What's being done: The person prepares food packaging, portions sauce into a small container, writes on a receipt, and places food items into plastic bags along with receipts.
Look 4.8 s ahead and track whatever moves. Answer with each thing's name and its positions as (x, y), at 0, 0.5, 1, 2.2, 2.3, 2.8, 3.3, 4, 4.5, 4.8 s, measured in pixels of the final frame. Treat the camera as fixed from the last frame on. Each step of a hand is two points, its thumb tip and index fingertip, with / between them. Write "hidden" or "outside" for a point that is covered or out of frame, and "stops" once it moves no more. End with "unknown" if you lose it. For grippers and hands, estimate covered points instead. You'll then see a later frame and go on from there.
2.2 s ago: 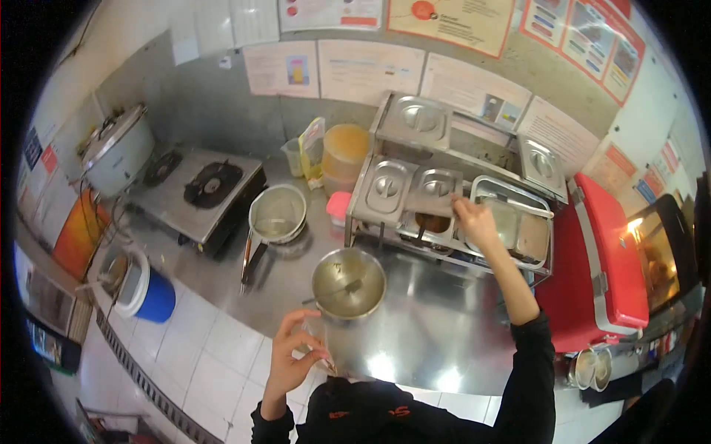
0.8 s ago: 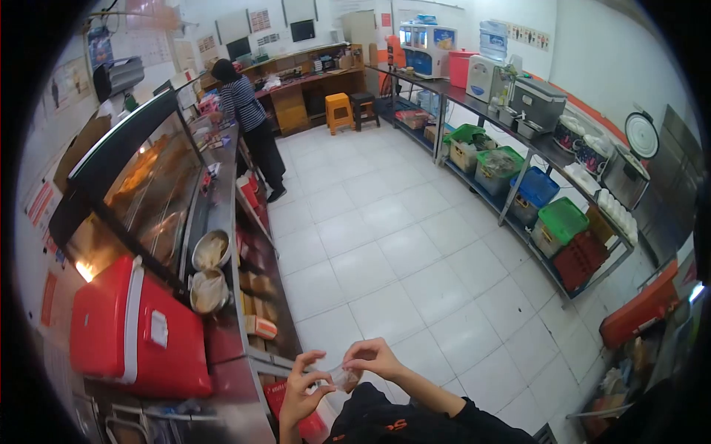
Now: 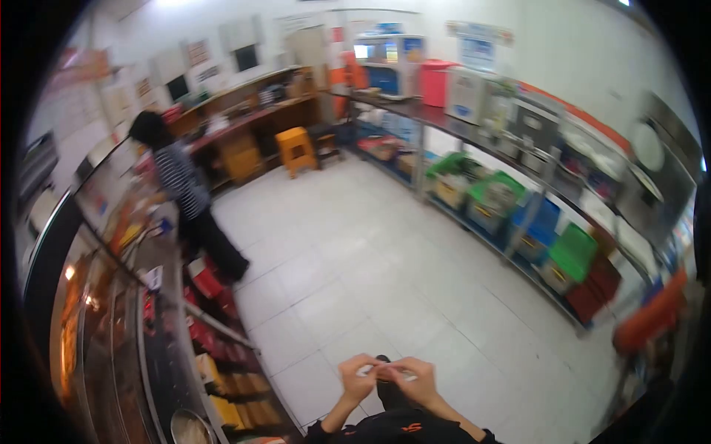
small clear sauce bag: (384, 371) (300, 244) (276, 177) (233, 135) (229, 135) (205, 145) (189, 150) (171, 166) (152, 179) (155, 189)
blue meal box with rice, meat and egg: hidden hidden hidden (165, 194) (165, 194) (165, 194) (165, 194) (165, 194) (168, 203) (178, 211)
left hand: (380, 362)/(379, 361) (286, 229)/(286, 228) (264, 166)/(264, 165) (227, 130)/(227, 129) (223, 131)/(223, 130) (200, 142)/(200, 142) (184, 147)/(184, 147) (162, 178)/(159, 181) (160, 184)/(160, 188) (164, 197)/(163, 199)
right hand: (392, 366)/(391, 363) (291, 226)/(290, 224) (274, 163)/(274, 162) (230, 126)/(230, 126) (226, 127)/(226, 127) (200, 138)/(200, 137) (186, 144)/(185, 144) (168, 161)/(167, 160) (149, 172)/(148, 172) (149, 185)/(150, 185)

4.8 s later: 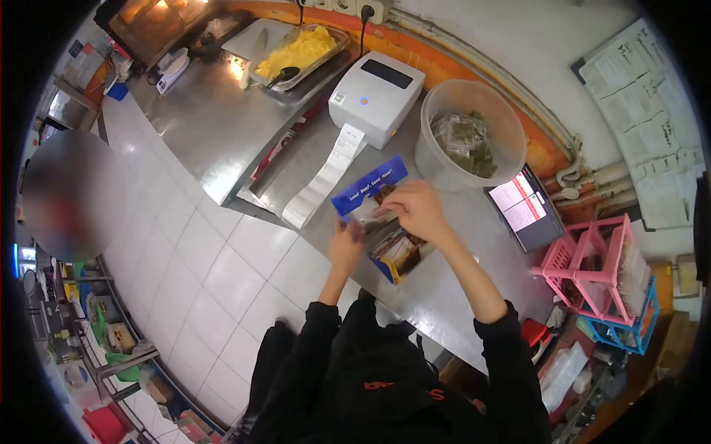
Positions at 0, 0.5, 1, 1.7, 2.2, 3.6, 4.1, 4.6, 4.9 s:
small clear sauce bag: (375, 214) (352, 217) (370, 231) hidden hidden hidden hidden hidden hidden
blue meal box with rice, meat and greens: (372, 195) (369, 194) (389, 207) (435, 229) stops
paper receipt with green marks: (465, 262) (465, 262) (466, 261) (500, 311) (502, 307) stops
black pen: hidden hidden hidden hidden hidden (550, 337) (578, 341) (508, 329) (517, 318)
left hand: (361, 231)/(358, 223) (353, 236)/(345, 227) (373, 243)/(355, 218) (433, 341)/(443, 328) (489, 316)/(498, 304) stops
right hand: (393, 201)/(389, 200) (363, 211)/(362, 203) (482, 258)/(489, 251) (494, 324)/(504, 305) (551, 341)/(556, 340) (548, 337)/(550, 328) (588, 346)/(589, 345) (503, 320)/(505, 322) (508, 307)/(509, 306)

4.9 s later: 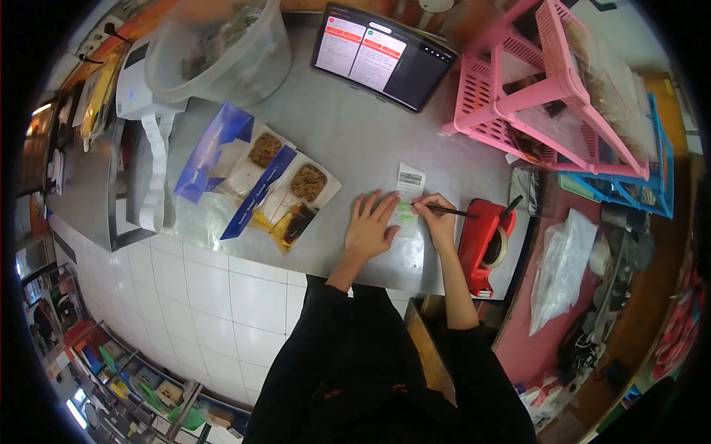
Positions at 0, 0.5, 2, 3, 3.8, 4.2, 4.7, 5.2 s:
paper receipt with green marks: (409, 194) hidden (409, 199) (408, 196) (408, 198) (406, 198) (408, 195) (391, 182)
black pen: (443, 210) (442, 213) (452, 220) (437, 227) (444, 230) (463, 247) (515, 217) (515, 217)
right hand: (419, 199)/(421, 197) (414, 201)/(418, 203) (434, 204)/(431, 201) (411, 214)/(415, 214) (420, 216)/(424, 220) (437, 235)/(442, 235) (512, 221)/(532, 216) (388, 210)/(385, 184)

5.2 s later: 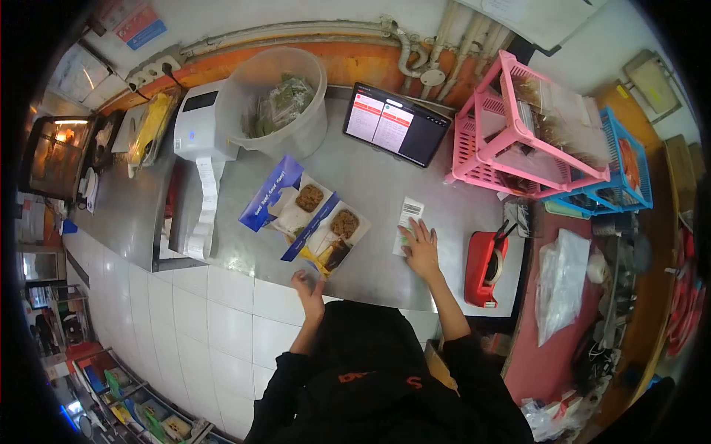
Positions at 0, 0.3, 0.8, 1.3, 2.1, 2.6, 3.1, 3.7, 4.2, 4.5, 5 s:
blue meal box with rice, meat and egg: (329, 235) (352, 224) (410, 218) (415, 214) stops
paper receipt with green marks: (408, 224) (417, 232) (437, 255) stops
clear plastic lid: hidden hidden hidden hidden hidden hidden hidden (637, 289) (545, 262) (430, 218) (415, 216)
left hand: (321, 277)/(299, 265) (339, 255)/(326, 235) (383, 238)/(374, 218) (515, 289)/(524, 277) (579, 293)/(582, 278) (558, 295)/(558, 284) (563, 285)/(562, 275) (562, 285)/(562, 284) (442, 272)/(448, 258) (400, 258)/(408, 228) (390, 249)/(402, 227)
right hand: (407, 243)/(403, 223) (417, 252)/(413, 232) (447, 286)/(447, 267) (603, 319)/(605, 317) (626, 293)/(628, 288) (641, 286)/(646, 286) (637, 285)/(643, 285) (630, 291)/(635, 285) (522, 276)/(534, 241) (432, 232)/(432, 201) (437, 226)/(425, 200)

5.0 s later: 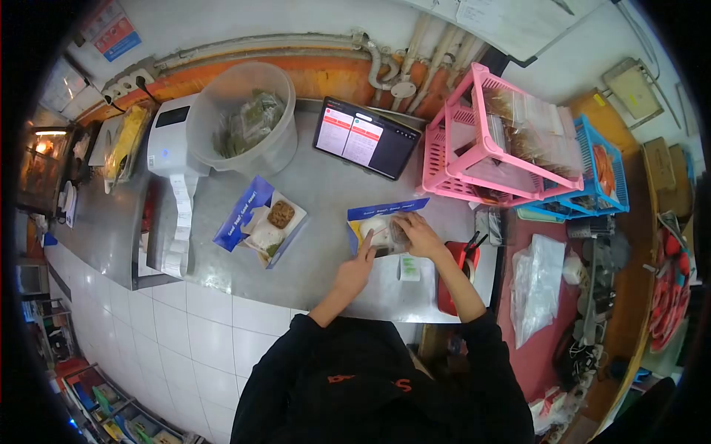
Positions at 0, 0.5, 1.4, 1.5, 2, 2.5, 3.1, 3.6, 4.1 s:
clear plastic lid: hidden hidden hidden hidden hidden (298, 257) (269, 251) (270, 232) (257, 227)
left hand: (361, 264)/(372, 242) (362, 261)/(369, 243) (386, 245)/(390, 225) (383, 244)/(390, 224) (385, 258)/(389, 237) (296, 261)/(304, 242) (276, 252)/(275, 250) (260, 230)/(257, 209) (239, 210)/(232, 189)
right hand: (408, 239)/(395, 215) (409, 243)/(394, 215) (410, 240)/(399, 216) (409, 238)/(397, 214) (404, 245)/(393, 217) (417, 235)/(397, 216) (316, 277)/(316, 243) (278, 255)/(267, 216) (286, 222)/(261, 211)

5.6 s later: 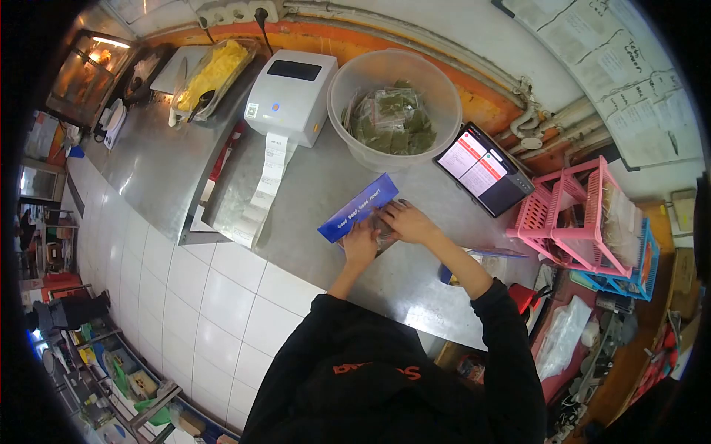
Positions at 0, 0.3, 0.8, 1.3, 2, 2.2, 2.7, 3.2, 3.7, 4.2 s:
blue meal box with rice, meat and egg: (482, 266) (482, 266) (482, 266) (482, 266) (482, 266) (482, 266) (482, 266) (487, 245) (490, 248) (479, 253)
left hand: (379, 228)/(366, 217) (378, 229)/(369, 224) (368, 217)/(362, 216) (377, 220)/(370, 218) (378, 235)/(370, 212) (374, 230)/(369, 214) (391, 230)/(387, 208) (480, 252)/(475, 230) (480, 229)/(475, 205) (452, 232)/(451, 218)
right hand: (393, 234)/(378, 205) (398, 233)/(377, 210) (395, 221)/(383, 208) (386, 227)/(375, 212) (395, 225)/(387, 213) (386, 231)/(381, 215) (430, 251)/(428, 236) (502, 244)/(533, 231) (504, 246)/(537, 233) (512, 262)/(539, 242)

